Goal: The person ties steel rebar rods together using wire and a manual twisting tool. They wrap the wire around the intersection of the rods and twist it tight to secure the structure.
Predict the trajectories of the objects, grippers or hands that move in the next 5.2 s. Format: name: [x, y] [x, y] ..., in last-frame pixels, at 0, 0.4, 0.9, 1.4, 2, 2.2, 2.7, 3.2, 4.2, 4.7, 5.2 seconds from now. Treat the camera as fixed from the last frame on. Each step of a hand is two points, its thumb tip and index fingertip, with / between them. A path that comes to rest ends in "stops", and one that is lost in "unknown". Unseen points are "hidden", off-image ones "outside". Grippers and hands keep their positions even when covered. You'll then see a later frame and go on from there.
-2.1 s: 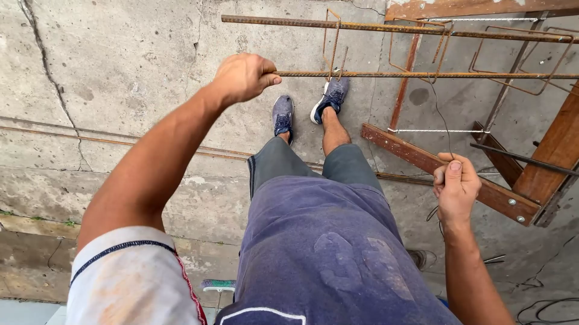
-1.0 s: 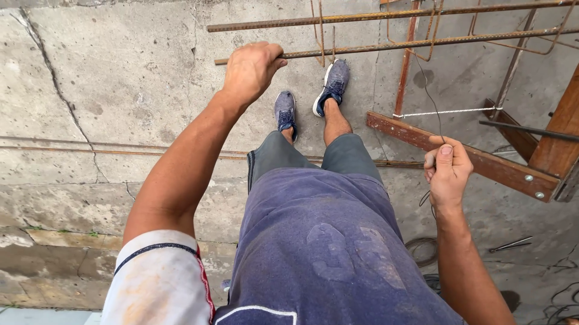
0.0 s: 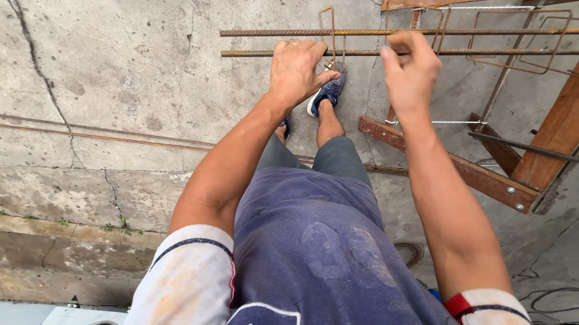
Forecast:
dark ribbed steel rebar rod: [398, 52] [394, 55] [399, 72] [400, 75] [397, 75] [399, 74] [399, 73] [400, 74] [397, 73] [390, 75] [391, 75]
yellowish rusty rebar rod: [398, 32] [390, 28] [388, 20] [390, 32] stops
rectangular steel stirrup: [331, 38] [342, 41] [340, 45] [335, 51] [311, 48] [324, 44] [314, 46] [320, 48] [327, 47] stops
thin tie wire: [394, 45] [387, 30] [399, 14] [359, 32] [355, 34] [356, 36] [361, 35] [360, 39] [353, 136] [338, 129] [337, 83]
left hand: [339, 76]/[318, 60] [331, 74]/[320, 57] [337, 92]/[318, 81] [334, 89]/[317, 83] [333, 87]/[316, 83] [333, 86]/[318, 77] [333, 84]/[317, 81] [334, 84]/[317, 81] [336, 85]/[316, 81] [330, 84]/[316, 87] [328, 84]/[317, 83]
right hand: [387, 50]/[390, 42] [373, 37]/[382, 27] [375, 30]/[384, 27] [340, 64]/[347, 43] [328, 65]/[336, 46] [328, 65]/[338, 49] [330, 61]/[343, 51] [331, 62]/[341, 54] [356, 138]/[363, 126] [340, 136]/[338, 129] [336, 95]/[338, 88]

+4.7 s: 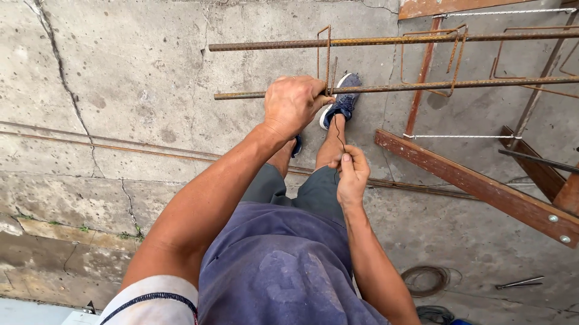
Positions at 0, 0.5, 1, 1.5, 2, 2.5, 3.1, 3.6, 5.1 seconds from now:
dark ribbed steel rebar rod: [398, 88] [399, 87] [393, 86] [386, 89] [385, 89] [389, 84] [384, 86] [380, 88] [379, 88]
rectangular steel stirrup: [325, 60] [324, 59] [314, 55] [324, 59] [311, 56] [318, 49] [325, 52] [324, 56] [329, 61]
thin tie wire: [343, 146] [340, 96] [328, 83] [333, 83] [332, 84] [330, 85] [330, 95] [332, 99] [327, 99]
left hand: [329, 98]/[314, 101] [328, 98]/[315, 97] [328, 97]/[314, 96] [332, 97]/[317, 102] [325, 98]/[315, 103] [324, 93]/[327, 56] [322, 95]/[336, 83] [336, 107]/[334, 104] [307, 99]/[305, 80]
right hand: [345, 154]/[343, 146] [340, 109]/[341, 102] [328, 95]/[332, 86] [324, 98]/[328, 92] [323, 93]/[327, 93] [324, 92]/[324, 96] [324, 92]/[326, 95] stops

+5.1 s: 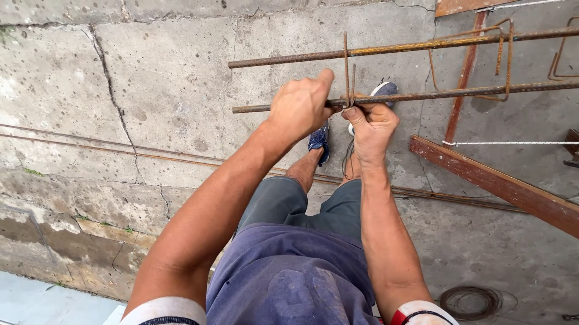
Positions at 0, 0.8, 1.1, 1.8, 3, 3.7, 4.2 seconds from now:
dark ribbed steel rebar rod: [405, 97] [407, 94] [407, 92] [421, 98] [468, 78] [539, 76] outside
rectangular steel stirrup: [348, 70] [344, 65] [344, 60] [347, 69] hidden [337, 47] [345, 53]
thin tie wire: [346, 110] [346, 104] [349, 109] [353, 115] [294, 159] [309, 151] [334, 121]
long-handled steel pincers: [572, 163] [572, 163] [572, 163] [572, 163] [572, 163] outside outside
left hand: [325, 111]/[322, 91] [339, 98]/[341, 74] [339, 99]/[354, 103] [358, 111]/[363, 96] [348, 92]/[330, 96] [338, 99]/[331, 104] [353, 93]/[345, 98]
right hand: [344, 103]/[348, 105] [344, 99]/[347, 102] [345, 96]/[349, 101] [348, 105]/[351, 111] [454, 180]/[465, 177] outside outside

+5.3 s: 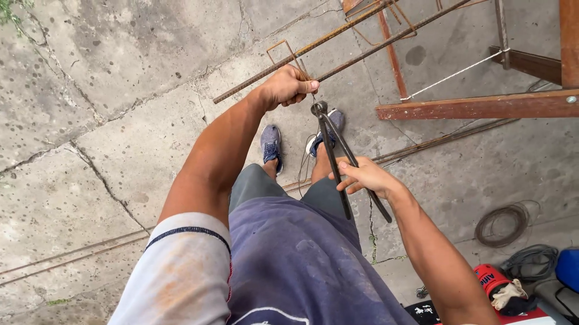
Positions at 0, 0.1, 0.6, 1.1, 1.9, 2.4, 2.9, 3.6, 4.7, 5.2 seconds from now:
dark ribbed steel rebar rod: [380, 47] [381, 46] [383, 45] [386, 42] [381, 44] [385, 44] [385, 44] [393, 42] outside [381, 46]
rectangular steel stirrup: [287, 60] [287, 60] [287, 60] [290, 60] [307, 55] [303, 58] [301, 57] [300, 61] stops
thin tie wire: [306, 149] [306, 151] [307, 151] [316, 140] hidden hidden hidden [365, 112] [358, 107] hidden
long-handled steel pincers: [342, 152] [338, 151] [333, 147] [333, 133] [322, 151] [330, 154] [339, 141] [324, 163] [330, 152] [324, 143]
right hand: [339, 161]/[334, 160] [336, 159]/[330, 158] [328, 152]/[331, 170] [333, 147]/[345, 150] [336, 174]/[336, 177] [340, 179]/[333, 168] [353, 174]/[350, 161] [345, 203]/[334, 193] [354, 197]/[346, 183] [332, 195]/[348, 161]

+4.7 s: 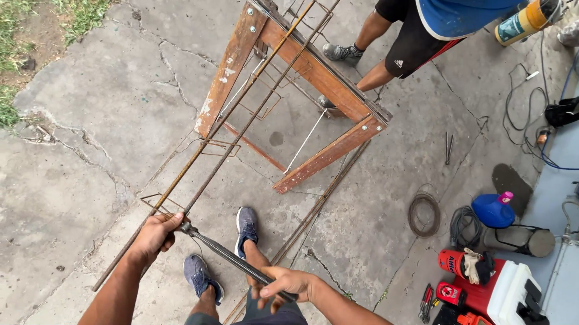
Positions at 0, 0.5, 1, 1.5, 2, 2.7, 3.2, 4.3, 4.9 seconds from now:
dark ribbed steel rebar rod: [258, 110] [221, 163] [220, 169] [215, 177] [229, 164] [230, 159] [211, 182] [258, 157] [258, 157]
rectangular steel stirrup: [163, 207] [164, 206] [164, 206] [162, 208] [166, 208] [167, 202] [160, 208] [175, 206] [175, 206]
thin tie wire: [226, 217] hidden hidden hidden hidden [208, 274] [225, 250] hidden hidden
long-handled steel pincers: [235, 260] [222, 258] [225, 270] [241, 245] [232, 270] [236, 263] [240, 239] [281, 255] [316, 256]
left hand: [183, 214]/[188, 224] [187, 213]/[178, 230] [187, 213]/[185, 226] [185, 216]/[188, 228] [188, 218]/[190, 226] [187, 216]/[193, 220] [179, 245]/[172, 231] [177, 301]/[170, 287] [271, 244]/[265, 238]
right hand: [260, 295]/[251, 284] [246, 304]/[245, 263] [256, 297]/[236, 296] [270, 269]/[278, 259] [263, 310]/[248, 289] [257, 298]/[262, 293] [271, 266]/[281, 257] [291, 281]/[291, 277] [311, 238]/[304, 245]

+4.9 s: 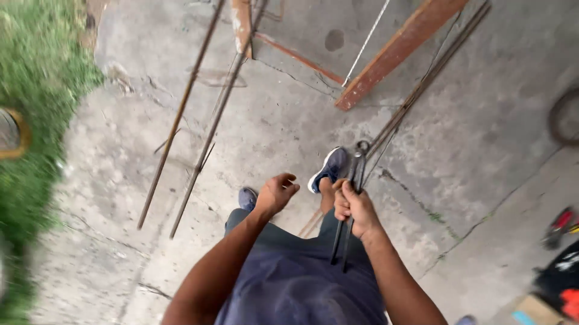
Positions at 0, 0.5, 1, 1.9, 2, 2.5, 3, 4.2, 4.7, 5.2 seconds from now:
rectangular steel stirrup: [184, 152] [184, 152] [184, 152] [184, 152] [184, 152] [184, 152] [184, 152] [184, 152] [184, 152] [211, 146]
thin tie wire: hidden hidden hidden hidden hidden hidden hidden outside outside [106, 190]
long-handled steel pincers: [348, 200] [358, 184] [352, 196] [334, 236] [304, 267] outside outside outside outside [62, 203]
left hand: [296, 187]/[292, 179] [322, 115]/[320, 106] [313, 91]/[310, 87] [295, 254]/[297, 242] [267, 285]/[278, 272] outside outside outside outside [163, 139]/[188, 141]
right hand: [342, 179]/[334, 186] [352, 173]/[351, 178] unknown

